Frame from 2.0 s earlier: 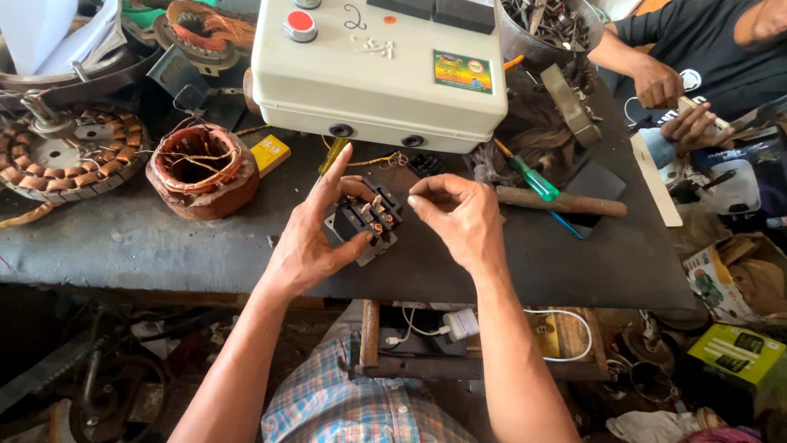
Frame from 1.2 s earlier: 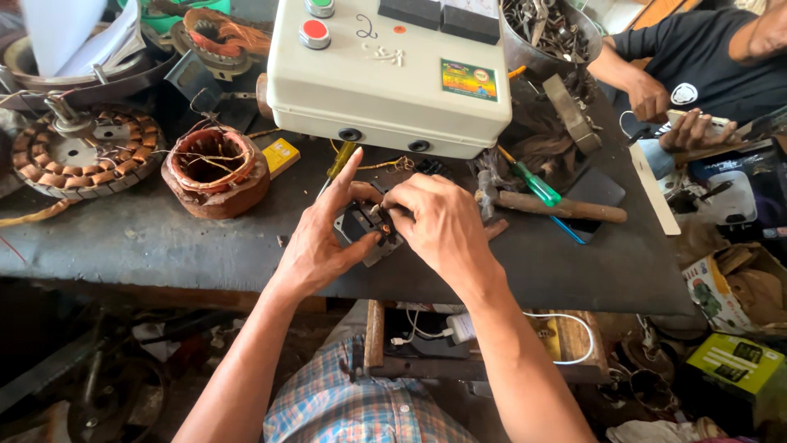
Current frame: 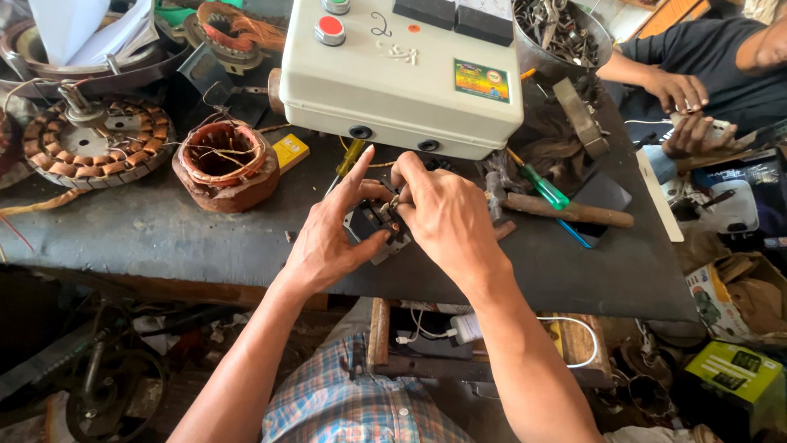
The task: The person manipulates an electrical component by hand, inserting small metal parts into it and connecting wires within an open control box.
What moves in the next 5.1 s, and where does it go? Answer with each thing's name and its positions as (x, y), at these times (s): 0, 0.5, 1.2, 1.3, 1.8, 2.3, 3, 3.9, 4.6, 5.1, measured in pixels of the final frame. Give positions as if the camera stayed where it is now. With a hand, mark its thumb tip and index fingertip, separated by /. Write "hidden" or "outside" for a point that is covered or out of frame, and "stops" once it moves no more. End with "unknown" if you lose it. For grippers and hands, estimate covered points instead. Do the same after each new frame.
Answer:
left hand: (385, 240)/(367, 144) (383, 241)/(367, 147) (382, 243)/(368, 142) (381, 244)/(369, 141) (383, 247)/(379, 131) (384, 246)/(378, 133) stops
right hand: (398, 204)/(402, 177) (400, 207)/(405, 178) (403, 206)/(394, 154) (402, 211)/(398, 154) (402, 209)/(408, 203) (403, 215)/(408, 203) (402, 203)/(398, 197) (404, 210)/(408, 204) stops

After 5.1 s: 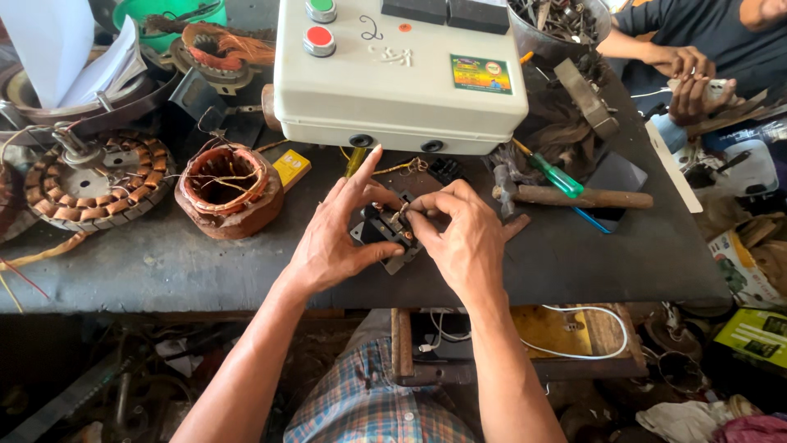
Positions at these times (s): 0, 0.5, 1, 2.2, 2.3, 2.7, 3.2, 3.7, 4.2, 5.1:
black contactor with copper terminals: (386, 233) (388, 233) (387, 233) (388, 227) (388, 227) (395, 225) (409, 228) (408, 228) (411, 233) (410, 238)
left hand: (399, 256)/(373, 144) (397, 256)/(376, 149) (395, 252)/(373, 150) (391, 245)/(373, 149) (391, 245)/(371, 149) (397, 245)/(358, 155) (402, 249)/(362, 156) (402, 243)/(361, 155) (409, 251)/(378, 164) (412, 255)/(384, 162)
right hand: (411, 217)/(414, 206) (413, 213)/(418, 203) (418, 223)/(413, 217) (419, 228)/(412, 210) (419, 229)/(416, 207) (468, 233)/(466, 215) (472, 227)/(468, 207) (486, 222)/(480, 211) (436, 215)/(433, 204) (429, 214)/(429, 193)

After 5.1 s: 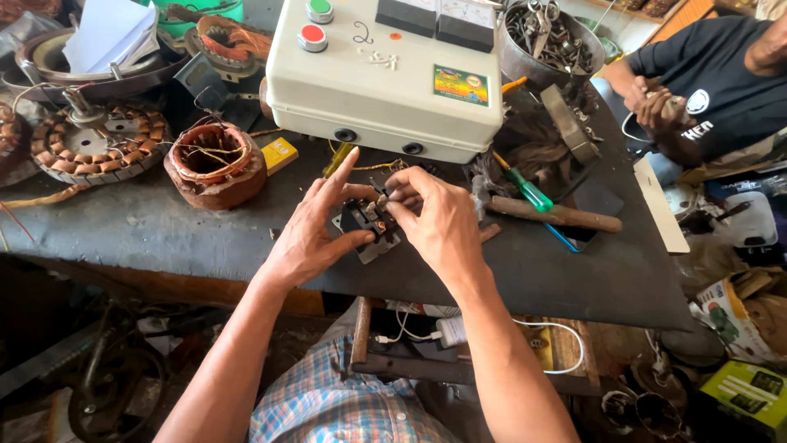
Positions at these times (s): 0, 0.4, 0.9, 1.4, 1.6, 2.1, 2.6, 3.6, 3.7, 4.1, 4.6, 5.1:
left hand: (370, 242)/(351, 148) (371, 242)/(355, 148) (371, 240)/(356, 146) (368, 239)/(365, 146) (371, 238)/(364, 146) (371, 238)/(364, 146) (371, 241)/(368, 142) (367, 243)/(361, 137) (367, 242)/(360, 134) (366, 244)/(356, 131) (366, 246)/(342, 136) (368, 244)/(340, 138)
right hand: (389, 203)/(391, 183) (392, 208)/(395, 202) (403, 227)/(388, 205) (406, 231)/(393, 203) (404, 232)/(389, 204) (402, 229)/(386, 202) (403, 245)/(388, 202) (386, 206)/(388, 190) (385, 206)/(390, 190) (387, 204)/(387, 188) (384, 207)/(378, 194) (380, 206)/(376, 194)

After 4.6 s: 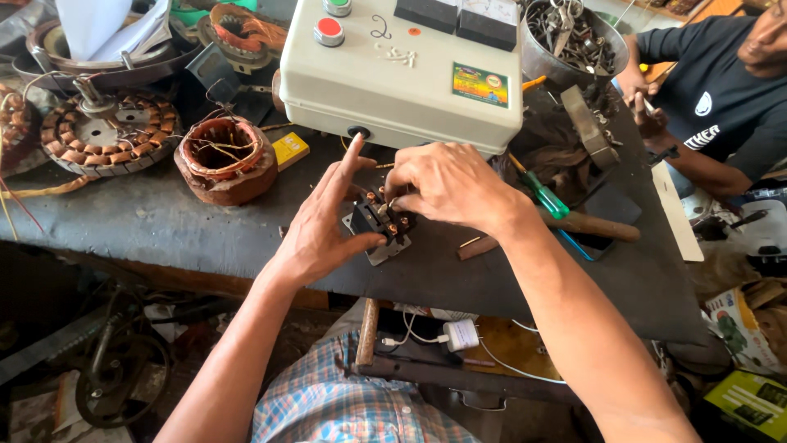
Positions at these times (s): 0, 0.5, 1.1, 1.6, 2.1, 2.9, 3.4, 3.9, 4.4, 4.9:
black contactor with copper terminals: (380, 225) (381, 224) (383, 225) (380, 225) (389, 227) (419, 232) (419, 235) (412, 224) (390, 191) (390, 191)
left hand: (379, 248)/(360, 135) (381, 245)/(357, 137) (381, 246)/(354, 139) (386, 239)/(331, 154) (387, 238)/(336, 154) (390, 238)/(338, 172) (386, 240)/(348, 178) (378, 231)/(343, 164) (328, 178)/(312, 141) (320, 171)/(314, 148)
right hand: (399, 208)/(393, 195) (395, 207)/(391, 194) (399, 200)/(396, 188) (395, 204)/(391, 196) (394, 205)/(395, 197) (547, 384)/(554, 340) (533, 399)/(562, 335) (498, 359)/(505, 326) (536, 279)/(533, 258) (520, 354)/(508, 317)

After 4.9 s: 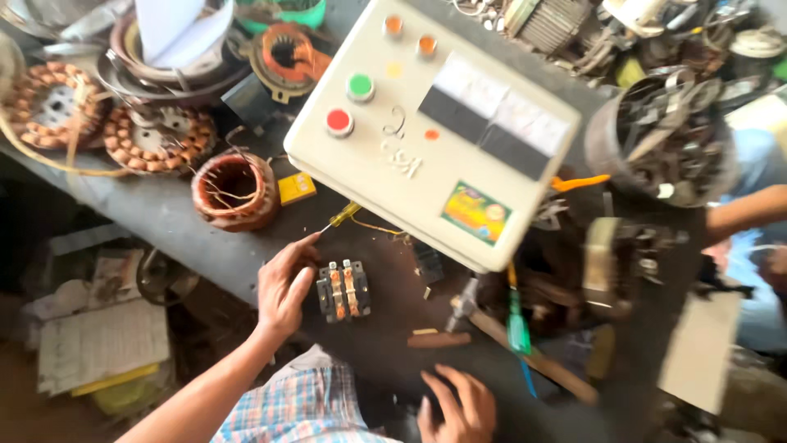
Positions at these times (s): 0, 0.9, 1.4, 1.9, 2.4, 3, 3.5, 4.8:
black contactor with copper terminals: (343, 290) (354, 277) (351, 275) (360, 279) (393, 275) (507, 228) (539, 223) (544, 238)
left hand: (311, 269)/(315, 236) (362, 290)/(322, 254) (355, 284)/(311, 253) (353, 286)/(303, 258) (397, 314)/(328, 223) (496, 303)/(388, 148) (527, 299)/(419, 135) (540, 301)/(423, 147)
right hand: (427, 403)/(426, 378) (375, 280)/(378, 264) (365, 278)/(368, 257) (378, 276)/(370, 264) (423, 300)/(411, 263) (518, 291)/(514, 212) (543, 289)/(539, 203) (544, 291)/(538, 209)

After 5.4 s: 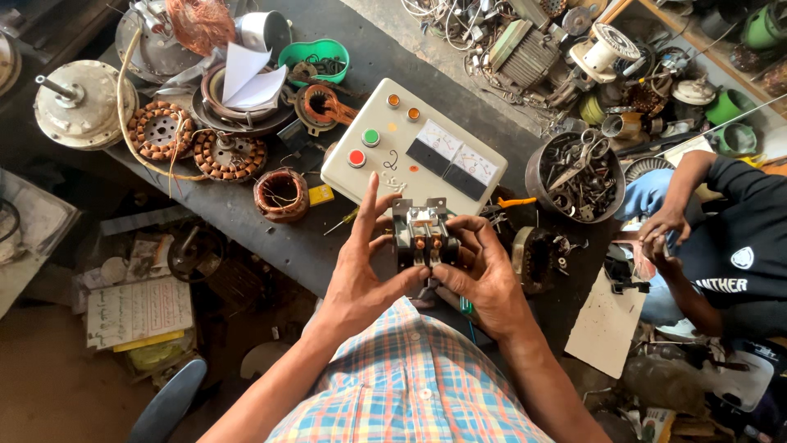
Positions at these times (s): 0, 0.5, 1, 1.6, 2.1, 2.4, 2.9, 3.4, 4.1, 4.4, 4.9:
black contactor with copper terminals: (424, 237) (418, 239) (412, 236) (407, 233) (404, 233) (405, 232) (405, 232) (434, 269) (480, 306) stops
cream control box lid with buttons and meters: (416, 149) (416, 149) (416, 149) (416, 149) (416, 149) (416, 149) (416, 149) (416, 149) (416, 149) (421, 177) (425, 171)
left hand: (430, 275)/(371, 172) (419, 256)/(367, 179) (414, 248)/(359, 175) (409, 244)/(350, 174) (406, 241)/(347, 175) (407, 241)/(347, 175) (407, 241)/(346, 175) (426, 268)/(396, 207) (450, 273)/(473, 261) (451, 271)/(460, 255) (447, 273)/(479, 262)
right hand: (439, 270)/(448, 225) (451, 243)/(443, 220) (428, 245)/(433, 218) (425, 240)/(427, 216) (422, 239)/(424, 215) (425, 238)/(426, 215) (424, 238)/(425, 214) (456, 268)/(447, 256) (502, 304)/(497, 299) (503, 302)/(495, 298) (502, 309)/(496, 302)

